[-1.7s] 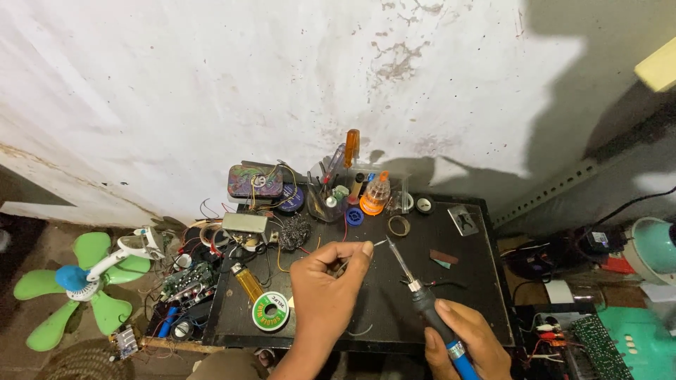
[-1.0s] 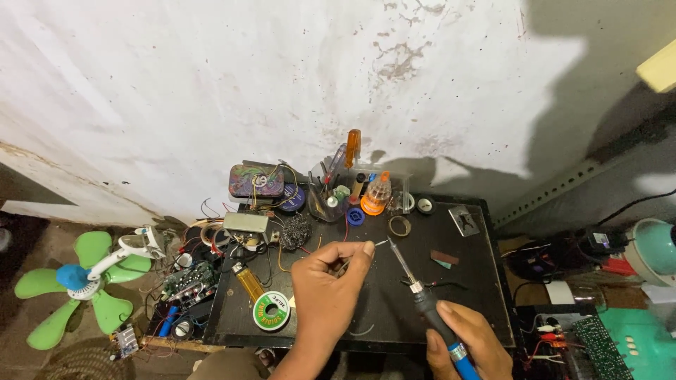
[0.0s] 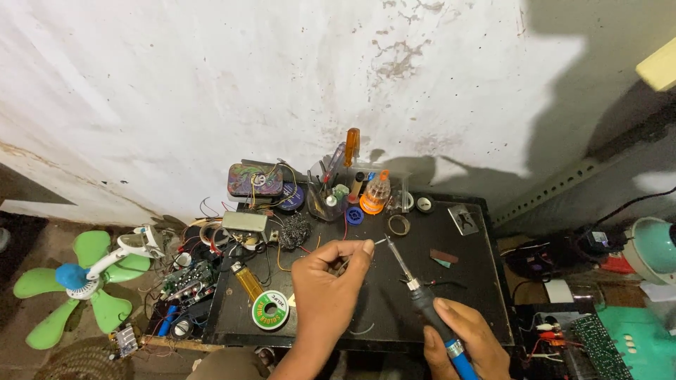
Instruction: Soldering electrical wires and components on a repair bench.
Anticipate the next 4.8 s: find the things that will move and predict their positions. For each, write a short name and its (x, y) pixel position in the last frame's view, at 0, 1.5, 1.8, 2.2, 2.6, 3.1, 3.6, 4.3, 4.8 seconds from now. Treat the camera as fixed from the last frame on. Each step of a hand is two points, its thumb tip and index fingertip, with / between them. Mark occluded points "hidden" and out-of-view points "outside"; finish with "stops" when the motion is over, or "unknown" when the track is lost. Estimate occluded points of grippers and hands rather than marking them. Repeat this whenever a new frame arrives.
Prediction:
blue and grey soldering iron: (430, 309) (428, 309) (431, 310) (430, 310) (430, 310) (430, 311) (430, 311) (436, 307) (475, 286)
thin grey wire: (344, 263) (345, 262) (345, 261) (344, 262) (344, 262) (345, 262) (345, 262) (348, 261) (386, 288)
left hand: (368, 245)/(374, 252) (367, 244)/(374, 251) (366, 243)/(374, 252) (367, 244)/(373, 251) (365, 244)/(373, 252) (367, 244)/(373, 251) (367, 244)/(373, 251) (372, 245)/(378, 248) (413, 284)/(416, 279)
right hand: (426, 328)/(434, 303) (425, 329)/(433, 303) (429, 329)/(438, 305) (426, 329)/(436, 304) (427, 327)/(436, 303) (427, 329)/(437, 306) (426, 329)/(437, 304) (435, 326)/(445, 298) (480, 311)/(481, 280)

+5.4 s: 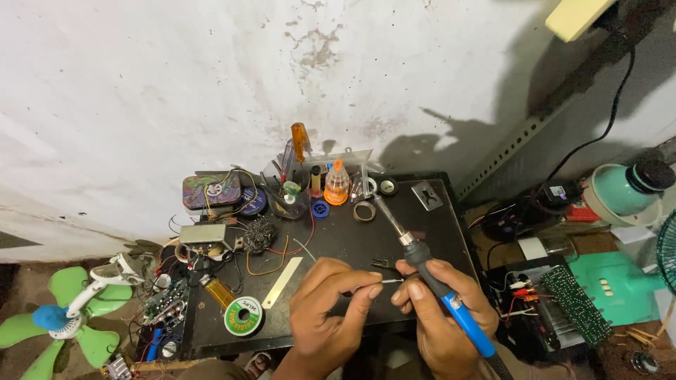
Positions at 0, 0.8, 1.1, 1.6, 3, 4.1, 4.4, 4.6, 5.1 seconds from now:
blue and grey soldering iron: (429, 270) (425, 270) (425, 270) (428, 267) (406, 290) (404, 291) (400, 293) (406, 290) (415, 280)
thin grey wire: (354, 287) (354, 287) (353, 287) (353, 288) (295, 258) stops
left hand: (375, 282)/(377, 279) (375, 282)/(378, 276) (375, 280)/(378, 277) (376, 283)/(379, 277) (330, 248)/(329, 232) (331, 249)/(330, 234) (331, 249)/(329, 233) (327, 247)/(325, 235) (325, 241)/(325, 233)
right hand: (414, 286)/(427, 266) (408, 290)/(424, 268) (408, 290)/(426, 269) (411, 289)/(433, 262) (409, 312)/(414, 280) (406, 313)/(409, 282) (398, 313)/(395, 290) (407, 316)/(406, 280) (423, 288)/(425, 261)

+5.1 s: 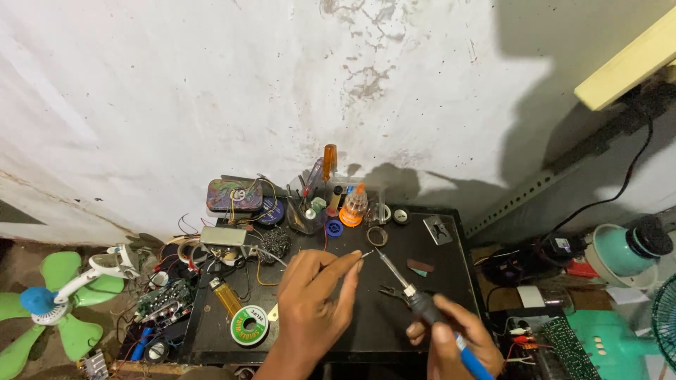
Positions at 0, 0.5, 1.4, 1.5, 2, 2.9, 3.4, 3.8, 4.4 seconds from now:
blue and grey soldering iron: (430, 313) (448, 308) (434, 317) stops
right hand: (438, 323)/(440, 296) (449, 309)/(451, 291) (430, 322)/(436, 303) stops

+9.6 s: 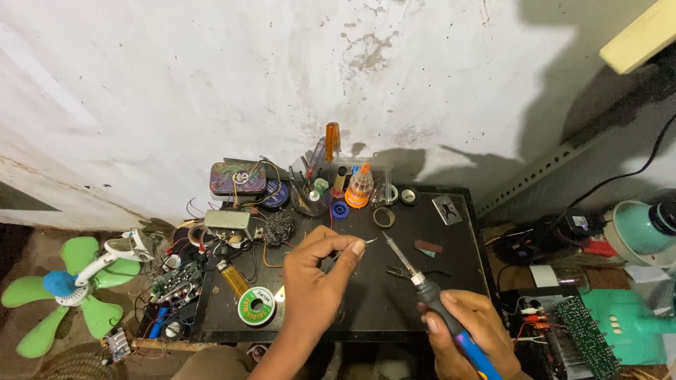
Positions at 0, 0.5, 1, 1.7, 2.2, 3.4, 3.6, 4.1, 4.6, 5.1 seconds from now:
blue and grey soldering iron: (438, 303) (436, 303) (439, 301) (432, 303) (410, 314) (392, 319) stops
thin grey wire: (335, 258) (334, 257) (324, 267) (323, 280) (329, 286) stops
left hand: (359, 244)/(364, 250) (360, 244)/(365, 249) (352, 240)/(363, 247) (340, 274)/(341, 272) stops
right hand: (430, 316)/(443, 296) (425, 313)/(439, 295) (429, 308)/(443, 292) (420, 301)/(430, 286) (398, 312)/(406, 296) (382, 320)/(389, 305) (382, 318)/(389, 305) (379, 321)/(384, 306) stops

